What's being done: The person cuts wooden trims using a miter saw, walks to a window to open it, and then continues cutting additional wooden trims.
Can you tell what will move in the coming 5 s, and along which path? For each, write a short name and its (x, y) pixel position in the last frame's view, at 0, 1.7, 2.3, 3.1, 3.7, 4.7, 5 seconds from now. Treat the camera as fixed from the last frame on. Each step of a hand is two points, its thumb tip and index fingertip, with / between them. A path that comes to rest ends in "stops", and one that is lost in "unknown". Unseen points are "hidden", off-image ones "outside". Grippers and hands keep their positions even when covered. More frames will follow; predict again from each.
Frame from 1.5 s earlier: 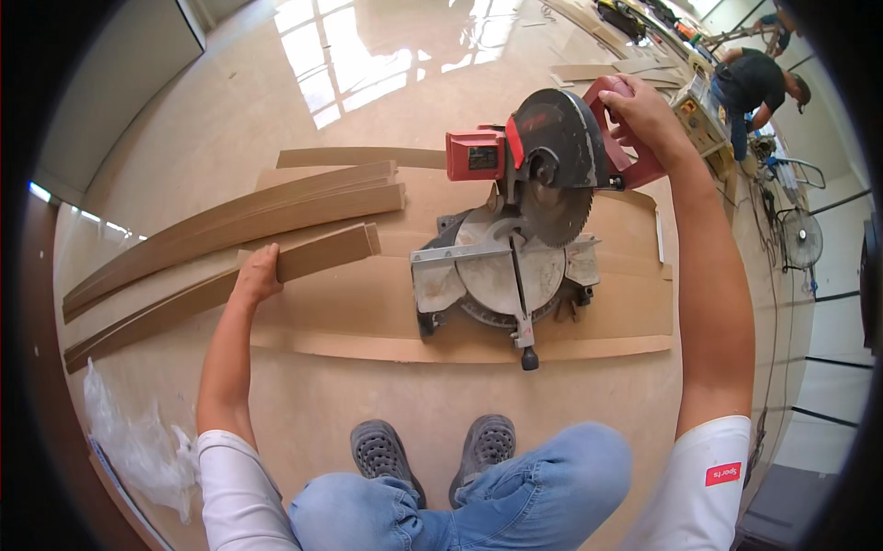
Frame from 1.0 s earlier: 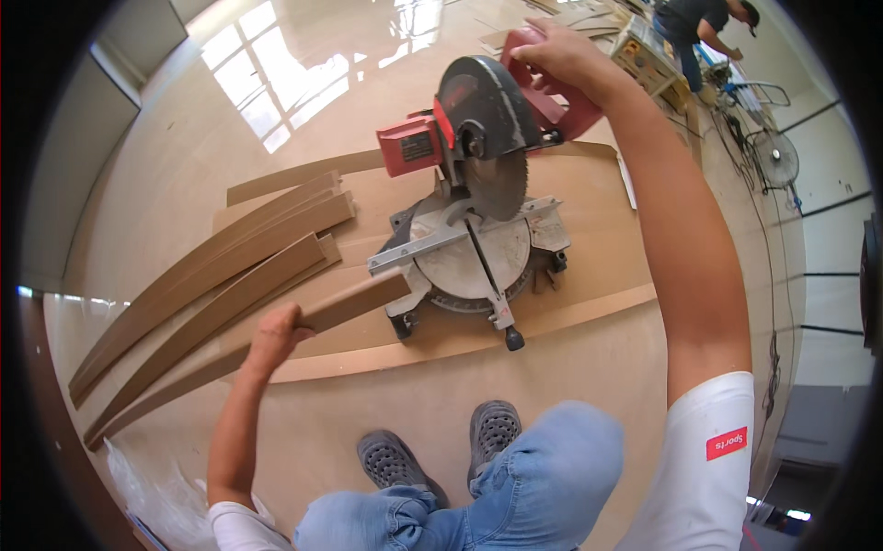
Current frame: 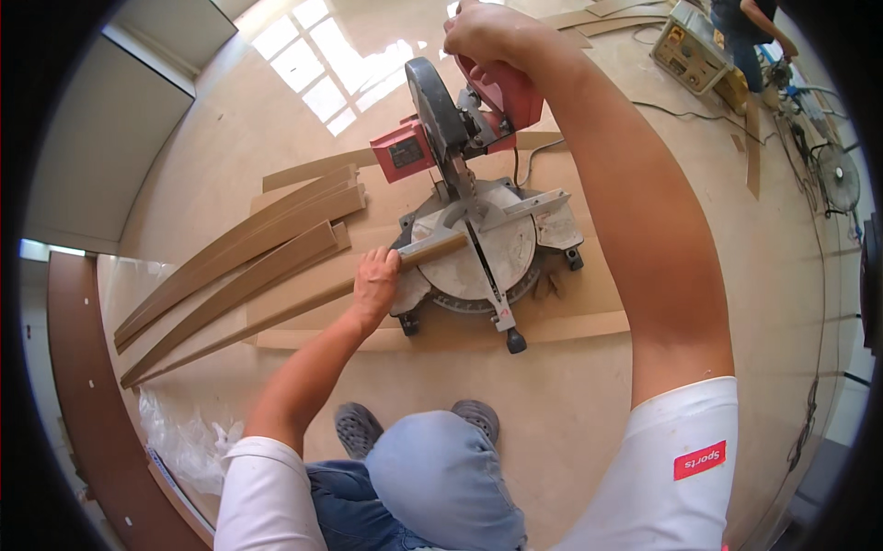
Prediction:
red and black miter saw: (448, 127) (454, 165) (455, 179) (462, 213) (479, 232) (454, 139) (450, 140)
long brown wooden trim: (283, 317) (252, 300) (243, 312) (233, 319) (231, 321) (123, 354) (154, 338)
left hand: (394, 266)/(395, 262) (415, 261)/(407, 255) (412, 257)/(409, 254) (414, 256)/(412, 253) (414, 255)/(413, 253) (337, 299)/(325, 282) (310, 324)/(300, 311)
right hand: (456, 43)/(469, 52) (476, 79)/(490, 70) (489, 97)/(506, 85) (536, 194)/(546, 167) (554, 261)/(568, 233) (456, 40)/(471, 47) (463, 38)/(479, 44)

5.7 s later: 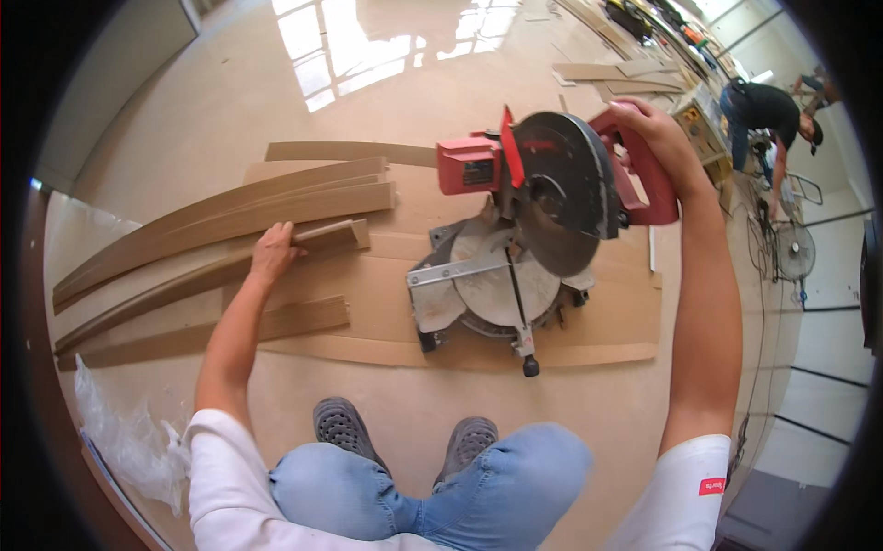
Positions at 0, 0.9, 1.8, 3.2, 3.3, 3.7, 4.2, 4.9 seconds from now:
red and black miter saw: (555, 186) (568, 183) (558, 188) (547, 186) (548, 181) (575, 204) (574, 222) (572, 238)
long brown wooden trim: (193, 281) (319, 315) (288, 324) (239, 324) (232, 324) (280, 309) stops
left hand: (299, 251)/(289, 232) (439, 294)/(439, 278) (449, 283)/(447, 273) (469, 279)/(464, 267) stops
right hand: (615, 104)/(608, 105) (603, 100)/(599, 112) (597, 95)/(593, 107) (601, 95)/(592, 103) (602, 97)/(594, 109) (621, 124)/(615, 129) (632, 153)/(623, 150) (645, 204)/(636, 192)

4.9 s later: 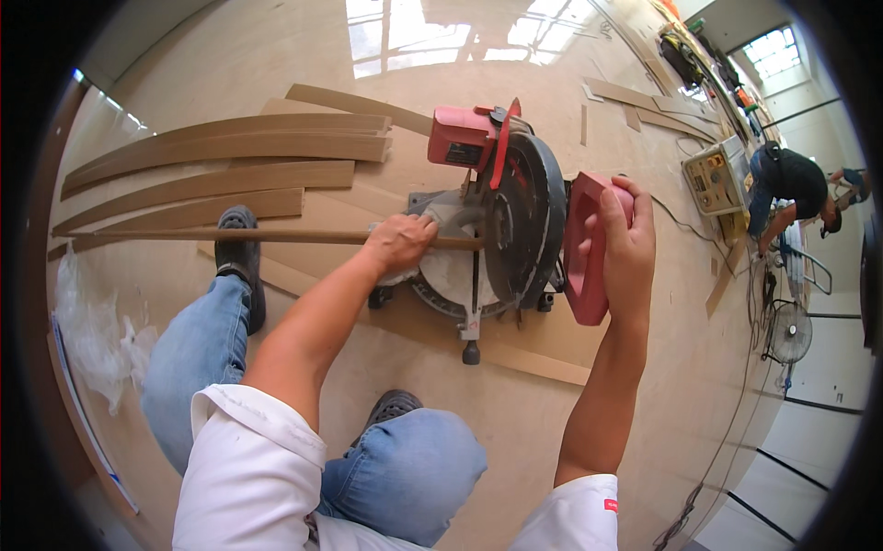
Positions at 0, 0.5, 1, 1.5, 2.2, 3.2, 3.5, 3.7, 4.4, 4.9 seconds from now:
red and black miter saw: (521, 209) (508, 239) (508, 243) (532, 166) (535, 163) (253, 108) (94, 135) (94, 135) hidden hidden
long brown wooden trim: (255, 236) (256, 236) (258, 233) (215, 216) (193, 232) (148, 234) stops
left hand: (428, 242)/(425, 234) (424, 236)/(426, 232) (426, 239)/(427, 233) (373, 243)/(371, 224) (287, 267)/(294, 246) (175, 527)/(189, 530) (135, 521)/(158, 532) (117, 507)/(141, 525) unknown
right hand: (610, 192)/(608, 184) (581, 286)/(593, 265) (582, 277)/(594, 256) (599, 99)/(595, 105) (611, 93)/(609, 113) unknown

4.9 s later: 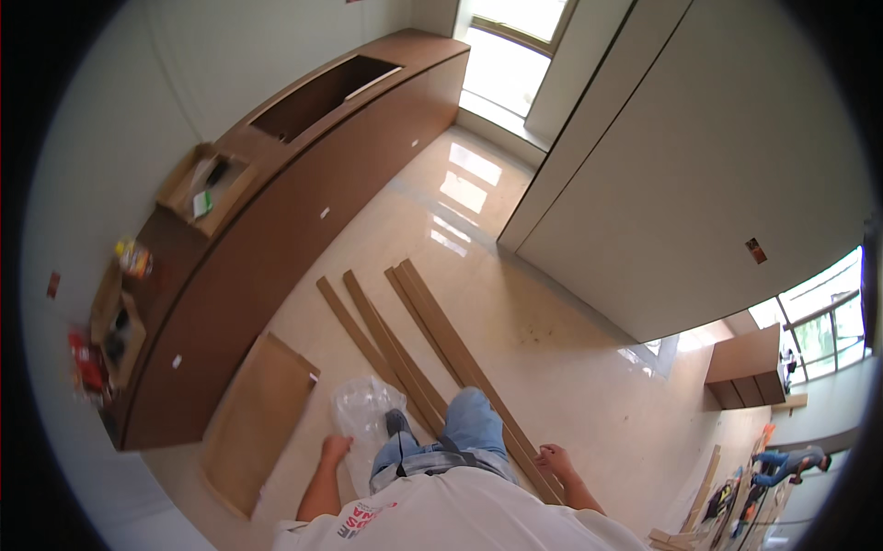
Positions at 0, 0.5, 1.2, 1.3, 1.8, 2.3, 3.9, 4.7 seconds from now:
metal-framed window sash: (519, 14) (519, 14) (519, 14) (519, 14) (519, 14) outside outside hidden
left hand: (357, 437)/(353, 447) (386, 295)/(383, 303) (413, 203)/(414, 206) (421, 167)/(423, 170) (416, 128)/(413, 132) (460, 118)/(461, 119) (478, 121)/(477, 126) (504, 182)/(511, 184)
right hand: (544, 451)/(541, 451) (552, 326)/(553, 330) (517, 108)/(519, 113) (524, 98)/(526, 101) (521, 41)/(524, 42) (506, 34)/(509, 36) (507, 57)/(504, 57) (414, 122)/(413, 127)

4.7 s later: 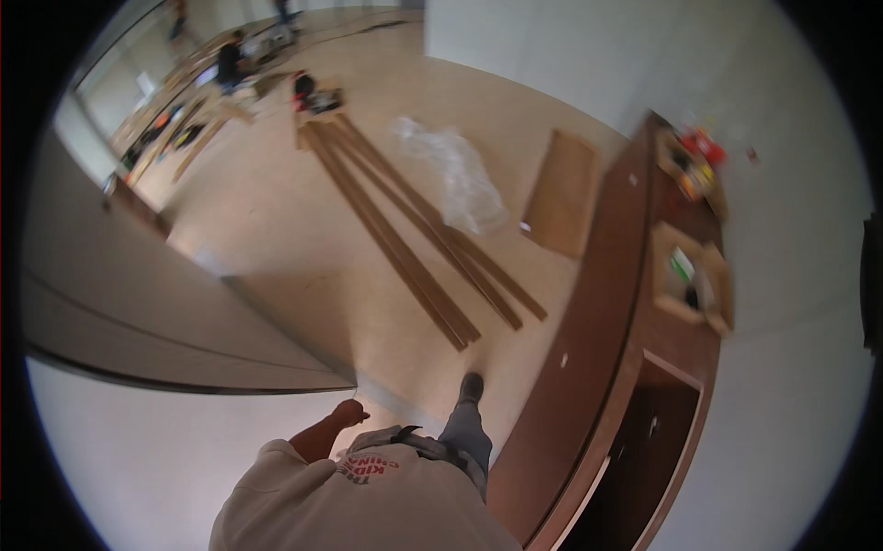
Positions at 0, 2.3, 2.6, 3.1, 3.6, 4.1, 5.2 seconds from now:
left hand: (371, 417)/(361, 418) (270, 185)/(271, 188) (281, 130)/(282, 133) (333, 109)/(334, 113) (353, 86)/(357, 89) (356, 83)/(359, 85) (355, 133)/(347, 136)
right hand: (510, 495)/(509, 493) (367, 125)/(369, 128) (396, 148)/(401, 150) (450, 44)/(449, 44) (390, 25)/(391, 27) (330, 45)/(330, 46) (288, 85)/(285, 88)

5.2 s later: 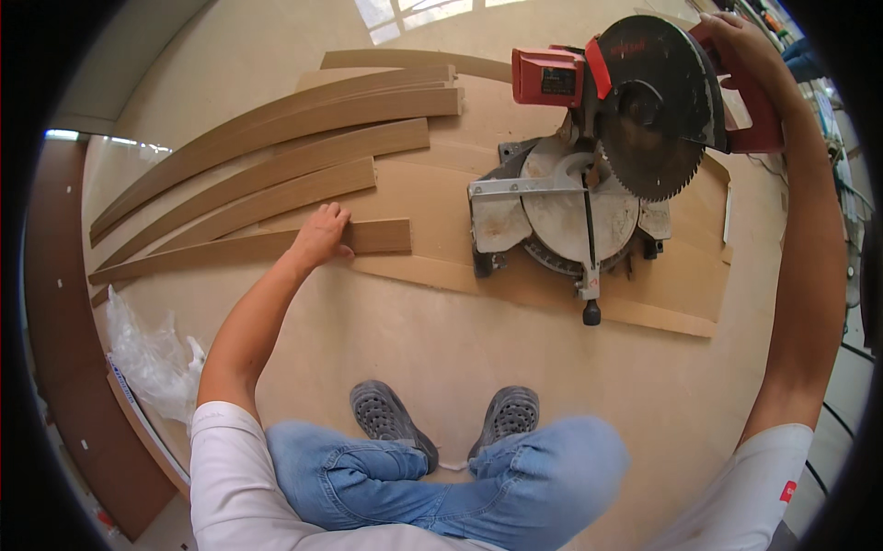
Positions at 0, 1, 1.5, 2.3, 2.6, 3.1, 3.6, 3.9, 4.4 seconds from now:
red and black miter saw: (651, 107) (653, 103) (649, 104) (665, 140) (672, 139) (650, 110) (684, 121) (672, 120) (683, 137)
long brown wooden trim: (241, 185) (241, 185) (242, 184) (233, 225) (281, 220) (303, 221) (308, 204) (322, 207) (330, 206)
left hand: (346, 251)/(341, 218) (339, 207)/(334, 184) (365, 154)/(350, 130) (368, 209)/(349, 201) (436, 229)/(417, 213) (500, 213)/(491, 186) (511, 204)/(501, 187) (522, 204)/(517, 185) (524, 201)/(523, 183)
right hand: (708, 18)/(703, 21) (712, 16)/(707, 22) (714, 18)/(705, 24) (764, 150)/(752, 138) (751, 107)/(736, 98) (692, 0)/(682, 1) (721, 10)/outside outside (721, 38)/(711, 53)

